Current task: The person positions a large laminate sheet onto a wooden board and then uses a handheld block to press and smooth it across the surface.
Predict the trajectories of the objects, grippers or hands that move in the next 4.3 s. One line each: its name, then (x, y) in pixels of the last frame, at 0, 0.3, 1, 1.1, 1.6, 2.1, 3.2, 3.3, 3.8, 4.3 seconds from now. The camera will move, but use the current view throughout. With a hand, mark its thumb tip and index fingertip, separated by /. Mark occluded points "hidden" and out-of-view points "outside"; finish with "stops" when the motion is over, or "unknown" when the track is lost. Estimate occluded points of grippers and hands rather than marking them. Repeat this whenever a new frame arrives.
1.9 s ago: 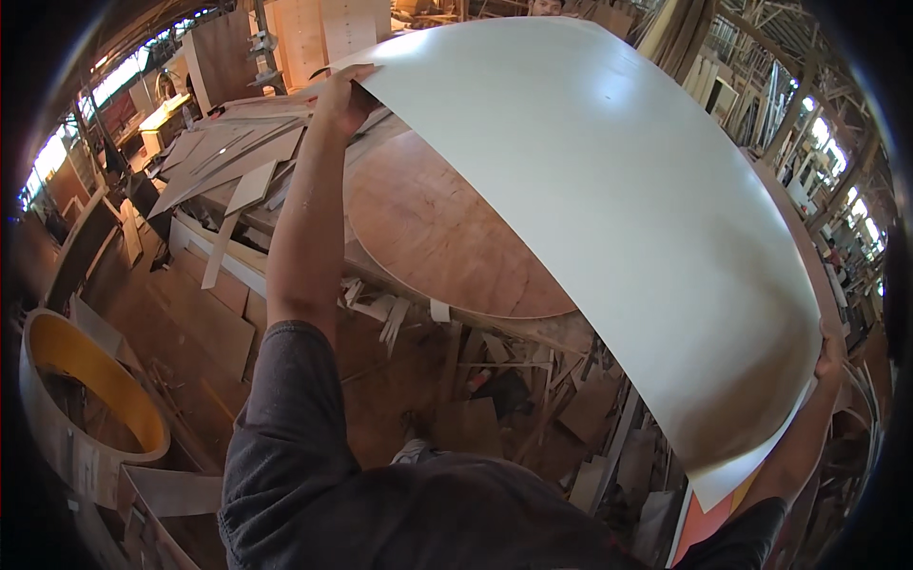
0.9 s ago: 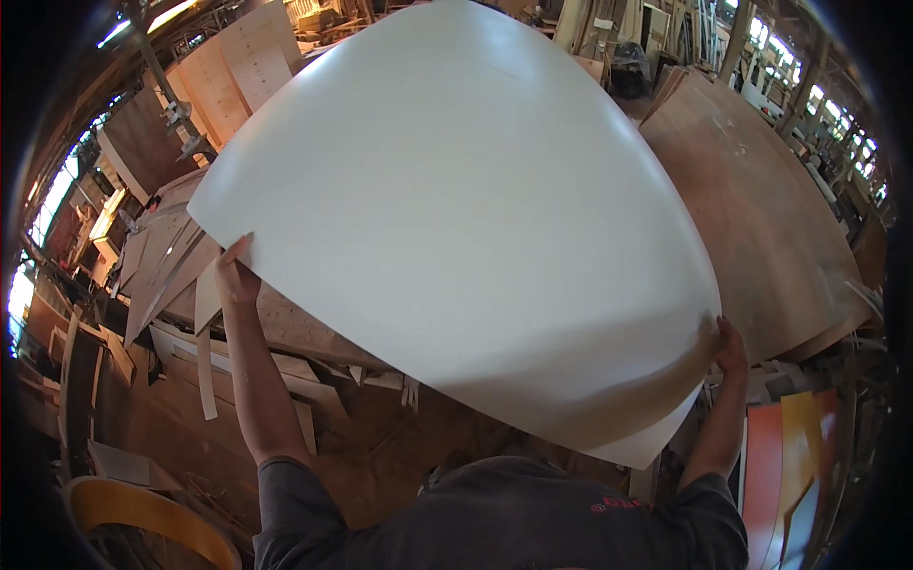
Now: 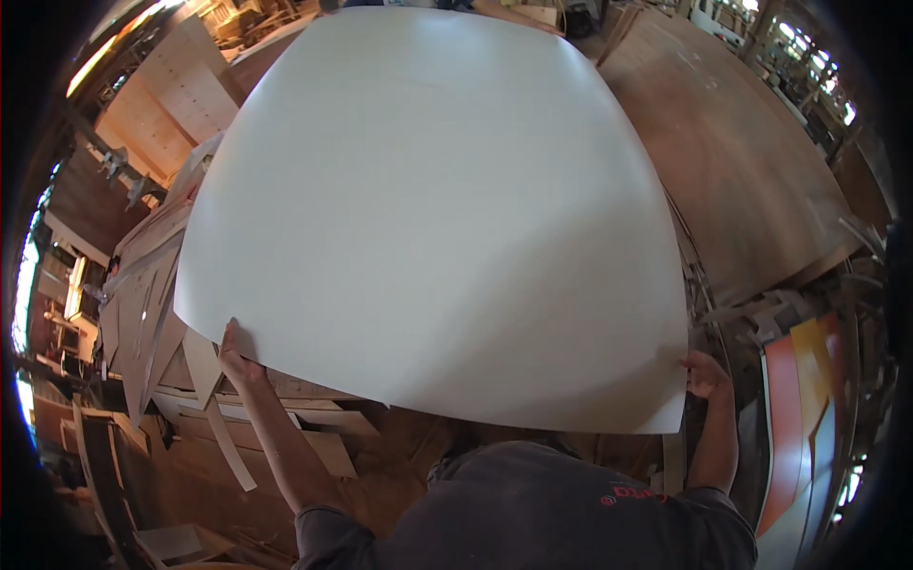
large white laminate sheet: (435, 185) (409, 217) (434, 253) (424, 245) (428, 244) (410, 213) (416, 262) (422, 260) stops
left hand: (227, 323)/(231, 313) (219, 329)/(223, 320) (254, 331)/(256, 320) (238, 330)/(244, 319) (239, 313)/(249, 304) (248, 324)/(261, 314) (262, 328)/(273, 319) (265, 326)/(275, 317) (269, 333)/(278, 325) (277, 336)/(285, 331)
right hand: (684, 361)/(675, 353) (683, 371)/(673, 364) (685, 362)/(683, 350) (663, 364)/(662, 350) (613, 387)/(615, 372) (570, 384)/(576, 369) (532, 380)/(540, 366) (531, 380)/(539, 367) (520, 389)/(526, 381) (518, 389)/(523, 383)

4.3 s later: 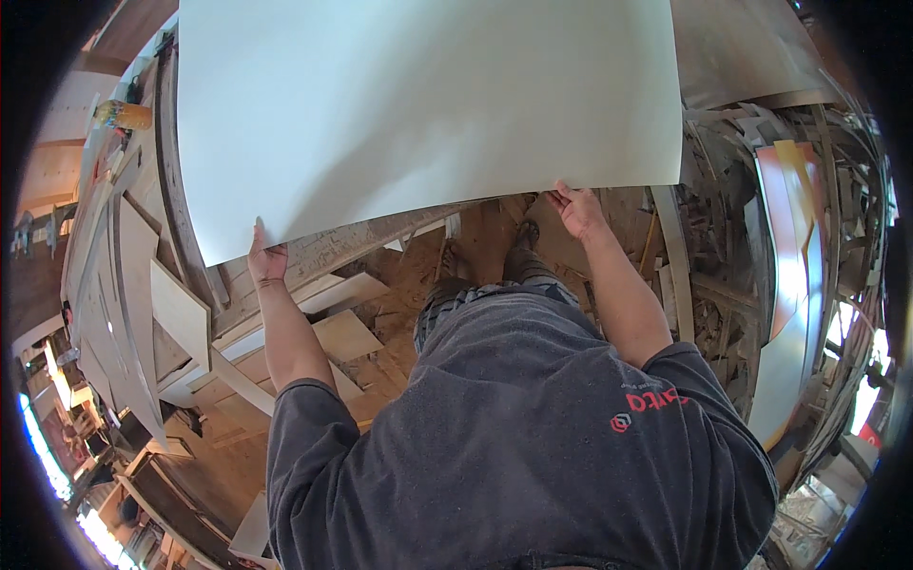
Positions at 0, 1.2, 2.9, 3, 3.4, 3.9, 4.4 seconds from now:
large white laminate sheet: (421, 57) (430, 57) outside outside outside (459, 15) (433, 5)
left hand: (253, 227)/(260, 216) (266, 221)/(272, 215) (277, 218)/(281, 208) (278, 214)/(282, 206) (270, 214)/(279, 202) (258, 221)/(267, 209) (262, 219)/(267, 209)

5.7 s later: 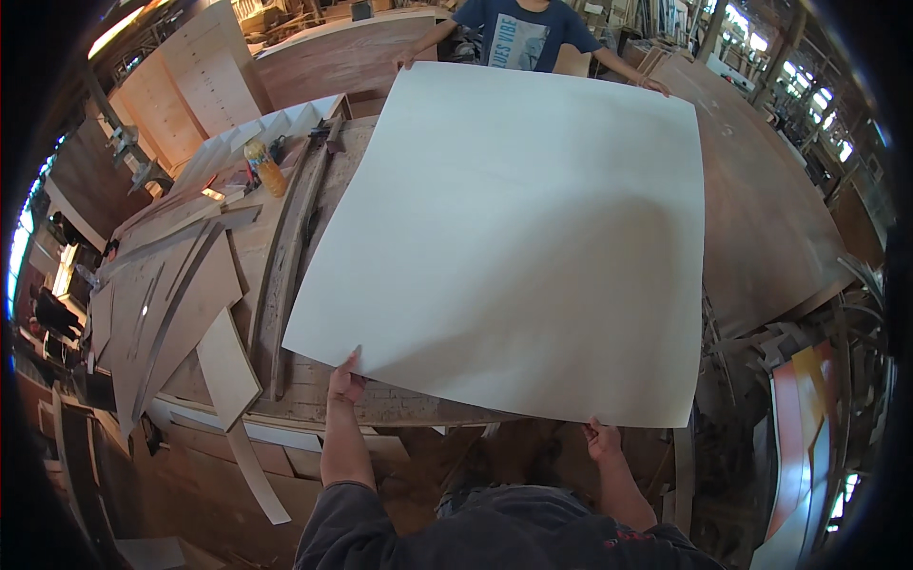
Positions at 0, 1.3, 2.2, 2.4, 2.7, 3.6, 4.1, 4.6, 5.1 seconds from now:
large white laminate sheet: (528, 221) (540, 249) (526, 246) (517, 251) (492, 259) (460, 224) (403, 178) (394, 170) (490, 253)
left hand: (356, 353)/(359, 346) (348, 350)/(355, 343) (348, 352)/(354, 345) (354, 349)/(356, 341) (364, 349)/(366, 342) (383, 354)/(382, 340) (380, 349)/(350, 318) (381, 352)/(357, 322) (388, 346)/(383, 337)
right hand: (595, 416)/(598, 410) (591, 417)/(595, 408) (595, 416)/(599, 408) (596, 417)/(601, 407) (607, 413)/(609, 405) (642, 405)/(641, 399) (658, 402)/(652, 397) (661, 405)/(658, 401) (639, 400)/(644, 391)

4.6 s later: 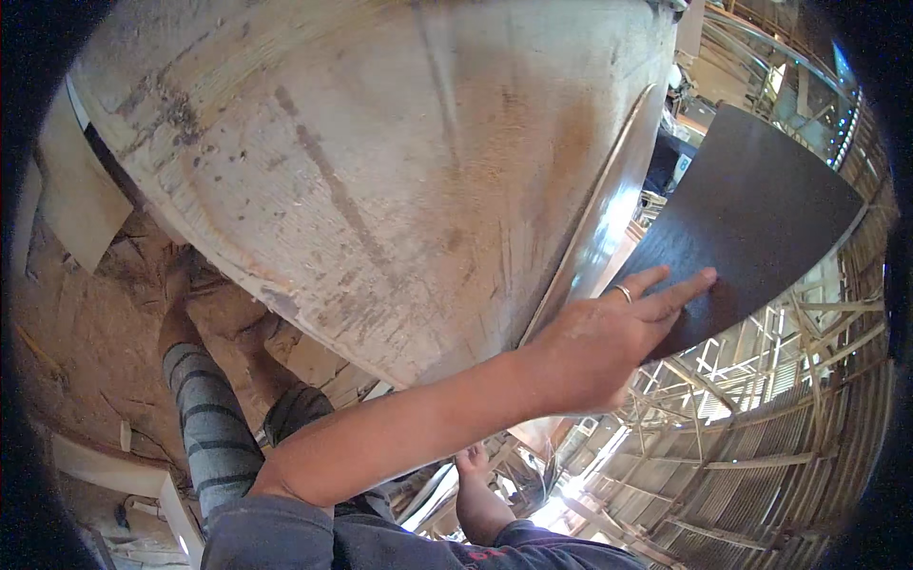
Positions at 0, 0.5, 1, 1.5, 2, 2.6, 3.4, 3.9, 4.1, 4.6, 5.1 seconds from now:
large white laminate sheet: (742, 228) (611, 275) (582, 363) (562, 378) (561, 370) (573, 352) (559, 349) (560, 303) (585, 300) (620, 270) (640, 238)
left hand: (633, 358)/(685, 304) (588, 294)/(584, 253) (607, 389)/(605, 363) (559, 396)/(556, 376) (569, 404)/(567, 382) (568, 388)/(562, 362) (584, 376)/(575, 345) (722, 232)/(687, 159) (657, 177)/(627, 109) (603, 243)/(597, 190) (625, 279)/(642, 242)
right hand: (479, 437)/(476, 430) (477, 424)/(479, 417) (471, 412)/(468, 407) (487, 417)/(482, 417) (488, 421)/(488, 418) (473, 417)/(463, 405) (475, 426)/(469, 420) (454, 412)/(451, 407) (447, 410)/(447, 405) (454, 419)/(454, 414) (471, 430)/(469, 428)

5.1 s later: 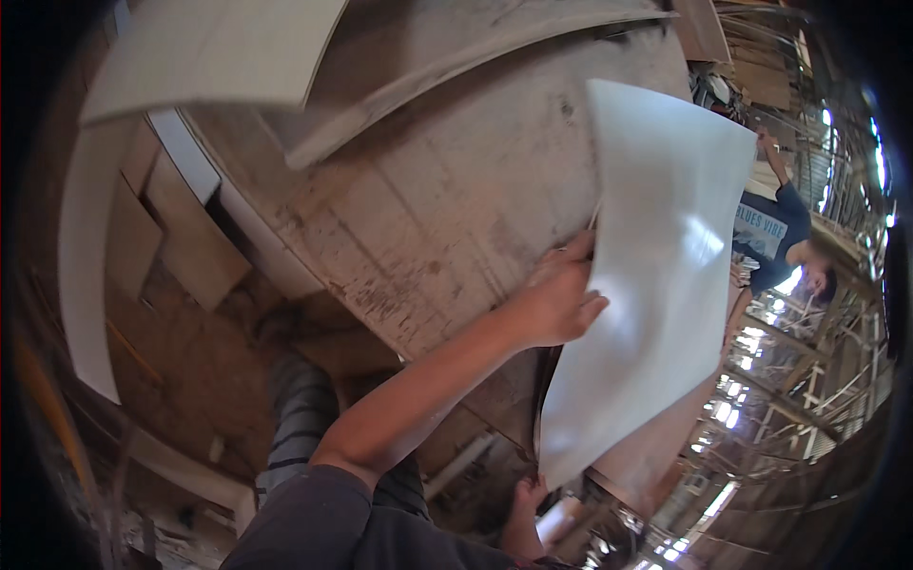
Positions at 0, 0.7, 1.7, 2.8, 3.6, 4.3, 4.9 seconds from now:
large white laminate sheet: (663, 264) (675, 291) (586, 312) (593, 316) (626, 293) (615, 292) (600, 297)
left hand: (599, 298)/(611, 264) (590, 293)/(603, 266) (576, 264)/(571, 234) (594, 278)/(594, 247) (546, 256)/(544, 226) (503, 256)/(500, 246) (472, 215)/(463, 208)
right hand: (539, 468)/(537, 466) (547, 475)/(547, 469) (531, 463)/(533, 462) (527, 449)/(523, 447) (515, 442)/(515, 440) (510, 440)/(509, 439) (509, 435)/(507, 436)

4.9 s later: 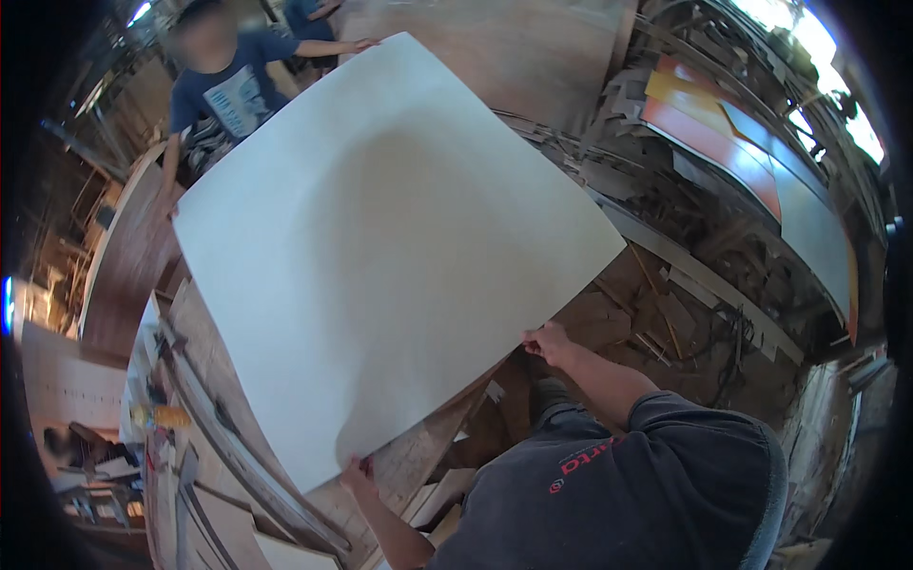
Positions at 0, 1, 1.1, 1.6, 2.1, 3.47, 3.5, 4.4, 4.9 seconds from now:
left hand: (350, 456)/(352, 454) (364, 280)/(337, 276) (365, 279)/(337, 274) (361, 293)/(334, 283) (445, 462)/(420, 462) (495, 248)/(461, 265) (497, 245)/(463, 261) (456, 223)/(440, 238) unknown
right hand: (518, 332)/(522, 331) (426, 146)/(435, 121) (442, 131)/(457, 109) (438, 225)/(438, 195) (566, 437)/(546, 432) (697, 255)/(698, 260) (693, 251)/(695, 256) (516, 147)/(497, 150) (460, 193)/(432, 202)

